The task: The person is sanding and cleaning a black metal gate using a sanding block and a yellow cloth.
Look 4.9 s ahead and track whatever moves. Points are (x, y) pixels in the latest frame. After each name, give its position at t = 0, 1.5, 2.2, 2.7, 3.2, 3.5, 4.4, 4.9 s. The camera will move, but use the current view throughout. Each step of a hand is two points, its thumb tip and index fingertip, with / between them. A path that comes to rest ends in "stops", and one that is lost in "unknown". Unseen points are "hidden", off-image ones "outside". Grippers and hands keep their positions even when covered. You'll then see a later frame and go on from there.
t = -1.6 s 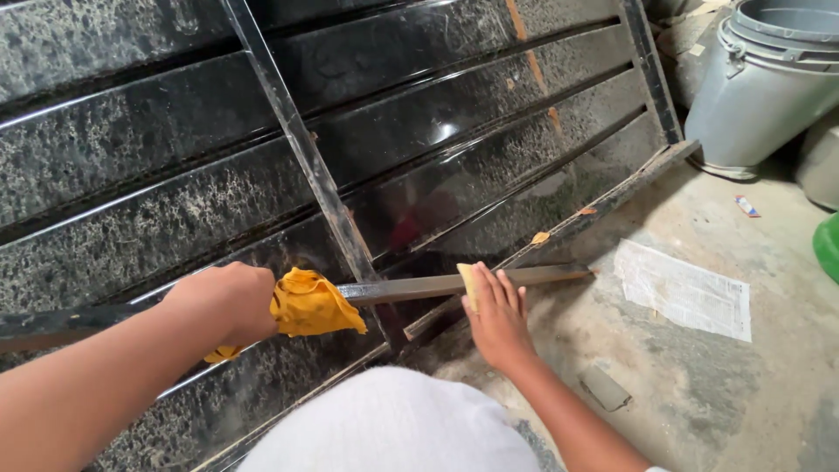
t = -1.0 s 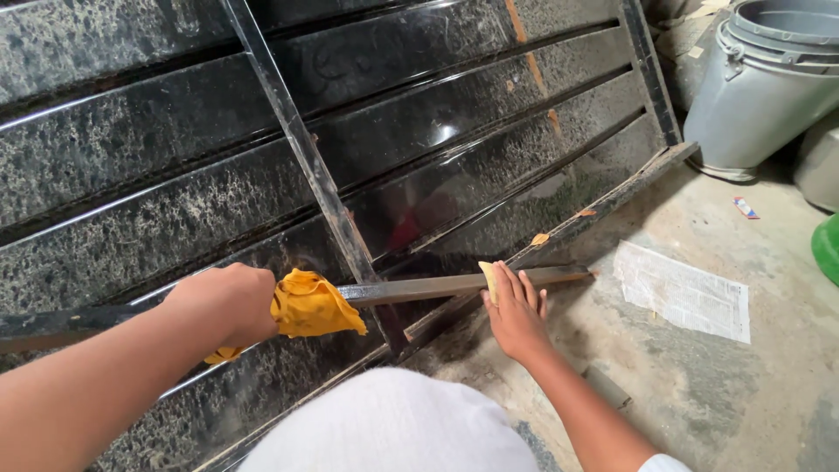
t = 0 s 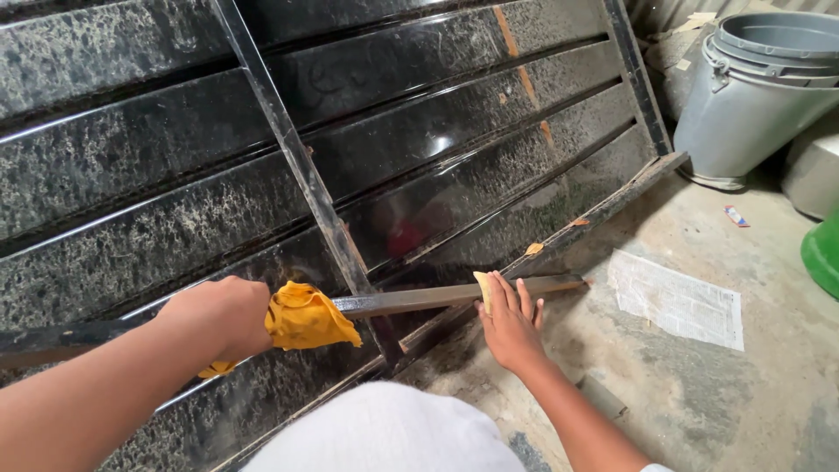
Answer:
pale yellow sanding block: (484, 288) (484, 288) (483, 291) (483, 291) (483, 291) (433, 311) (409, 319) (451, 302)
right hand: (480, 308)/(491, 274) (479, 309)/(489, 275) (479, 311)/(487, 277) (479, 311)/(488, 277) (480, 311)/(488, 277) (433, 327)/(442, 289) (433, 338)/(424, 295) (468, 326)/(458, 289)

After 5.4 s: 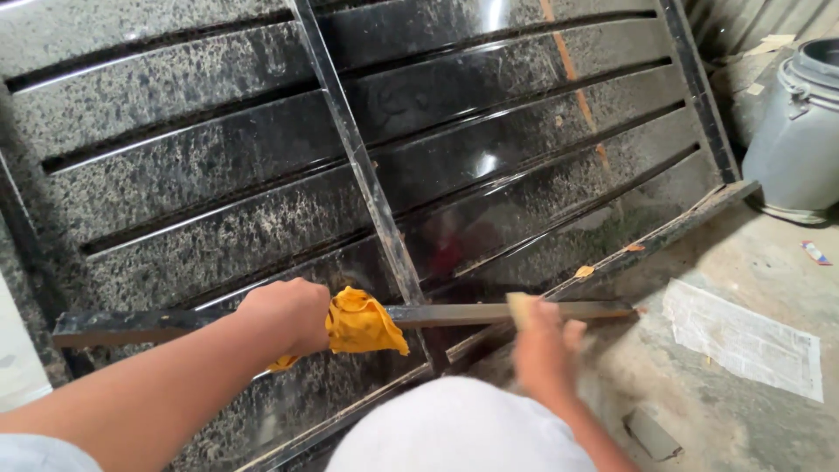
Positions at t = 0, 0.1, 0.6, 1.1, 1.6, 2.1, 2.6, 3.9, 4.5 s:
black square metal tube: (406, 316) (403, 313) (404, 319) (405, 320) (393, 321) (397, 323) (460, 325) (396, 323) (399, 324)
pale yellow sanding block: (520, 309) (555, 309) (548, 315) (469, 317) (410, 336) (415, 316) (398, 341) (419, 327) (420, 327)
right hand: (525, 336)/(529, 301) (547, 332)/(555, 303) (544, 335)/(545, 305) (470, 339)/(473, 301) (432, 358)/(425, 305) (431, 341)/(427, 294) (420, 350)/(411, 306) (412, 341)/(426, 301) (412, 342)/(428, 303)

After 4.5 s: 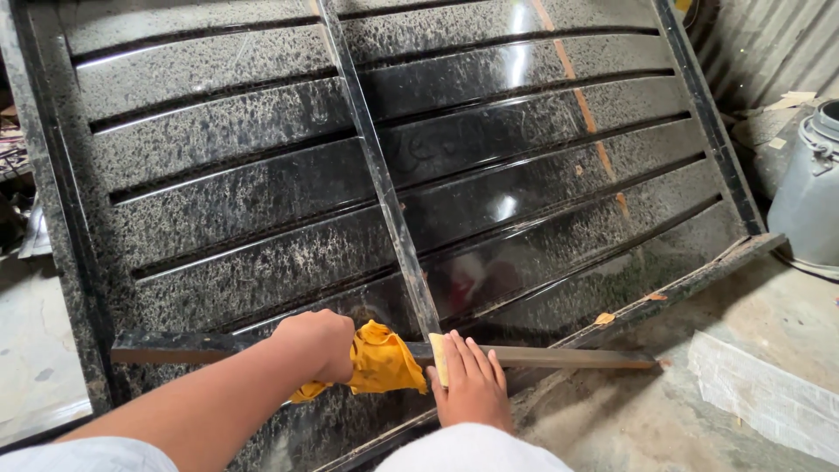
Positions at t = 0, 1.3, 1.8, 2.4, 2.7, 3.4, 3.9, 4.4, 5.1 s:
right hand: (432, 371)/(448, 333) (434, 382)/(446, 335) (435, 388)/(446, 338) (435, 390)/(447, 338) (432, 394)/(447, 338) (434, 396)/(446, 333) (433, 400)/(447, 333) (427, 390)/(434, 330) (453, 390)/(457, 333)

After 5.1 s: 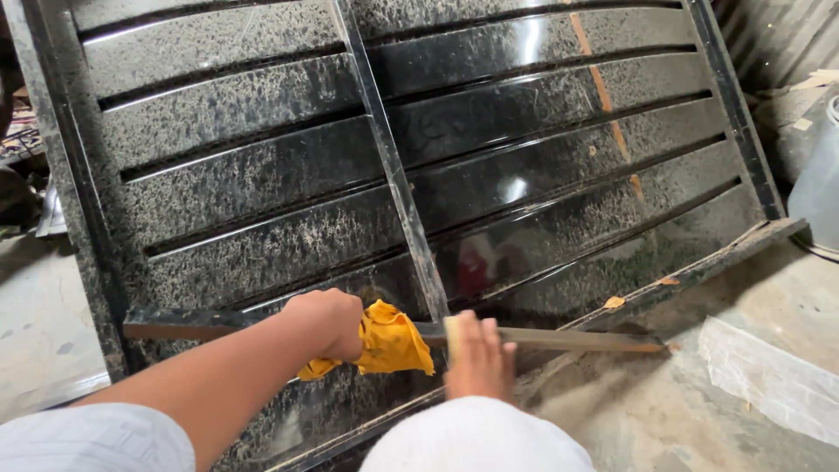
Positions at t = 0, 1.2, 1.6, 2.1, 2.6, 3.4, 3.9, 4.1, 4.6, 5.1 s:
black square metal tube: (430, 332) (430, 351) (373, 339) (389, 339) (397, 338) (395, 335) stops
yellow cloth: (389, 341) (333, 363) (414, 337) (456, 345) (598, 367) (674, 384) (545, 342) (537, 358) (673, 407) (644, 394)
pale yellow sanding block: (452, 336) hidden hidden hidden (564, 452) stops
left hand: (348, 356)/(342, 334) (308, 371)/(337, 305) (301, 366)/(309, 355) (300, 362)/(310, 357) (306, 345)/(321, 345) (306, 344)/(322, 341) (323, 345)/(321, 333) (329, 351)/(313, 336) (332, 356)/(319, 338) (360, 343)/(316, 330)
right hand: (459, 371)/(464, 315) (338, 381)/(345, 303) (443, 362)/(429, 321) (502, 356)/(479, 322) (590, 372)/(599, 374) (684, 376)/(714, 367) (556, 355)/(555, 323) (551, 366)/(540, 338) (689, 394)/(688, 381) (654, 398)/(646, 391)

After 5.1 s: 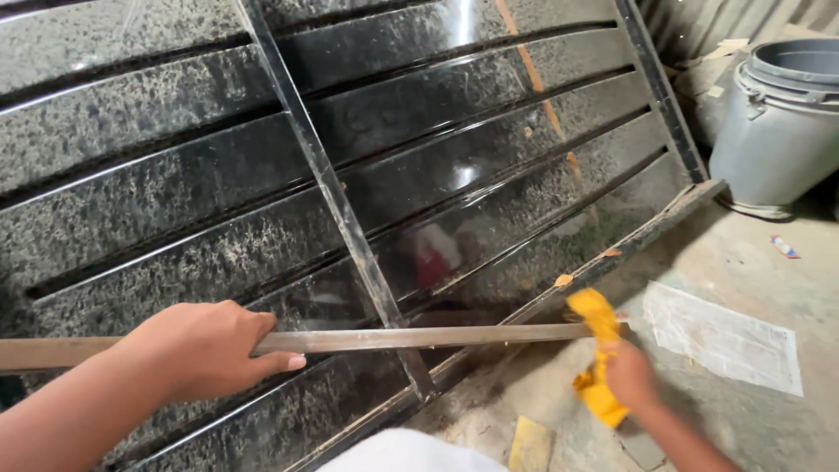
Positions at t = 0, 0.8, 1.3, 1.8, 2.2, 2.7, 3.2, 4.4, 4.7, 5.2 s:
black square metal tube: (334, 341) (340, 339) (335, 336) (282, 342) (409, 338) (411, 336) (412, 335) (396, 337) (389, 335) (398, 347)
yellow cloth: (599, 358) (477, 338) (597, 402) (310, 370) (352, 362) (361, 368) (363, 365) (345, 369) (339, 362) (346, 381)
pale yellow sanding block: (531, 446) (531, 446) (531, 446) (531, 446) (531, 446) (543, 426) (478, 330) (487, 318) (456, 326) (302, 210)
left hand: (298, 360)/(249, 353) (301, 360)/(249, 350) (301, 363)/(264, 350) (282, 363)/(302, 275) (326, 385)/(304, 328) (310, 373)/(297, 334) (311, 367)/(301, 335) (290, 375)/(293, 329) (288, 372)/(289, 335) (301, 386)/(293, 357)
right hand: (608, 360)/(601, 355) (500, 388)/(480, 371) (608, 401)/(632, 380) (336, 372)/(327, 328) (434, 385)/(442, 354) (533, 430)/(558, 412) (512, 345)/(505, 325) (513, 335)/(505, 313) (486, 338)/(475, 316) (358, 234)/(331, 222)

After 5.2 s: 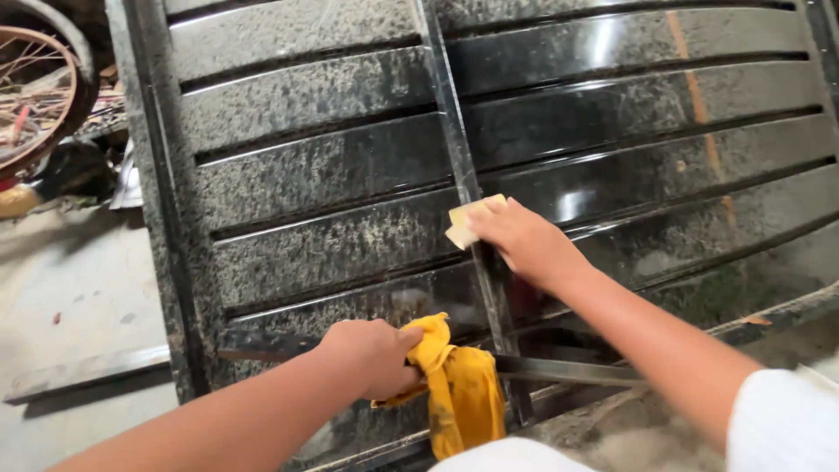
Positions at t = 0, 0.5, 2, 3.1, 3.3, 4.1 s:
pale yellow sanding block: (472, 220) (489, 313) (487, 278) (478, 248) (486, 313) (483, 311)
right hand: (494, 247)/(471, 230) (509, 302)/(490, 306) (522, 310)/(494, 303) (504, 283)/(496, 288) (509, 305)/(507, 314) (497, 307)/(497, 308)

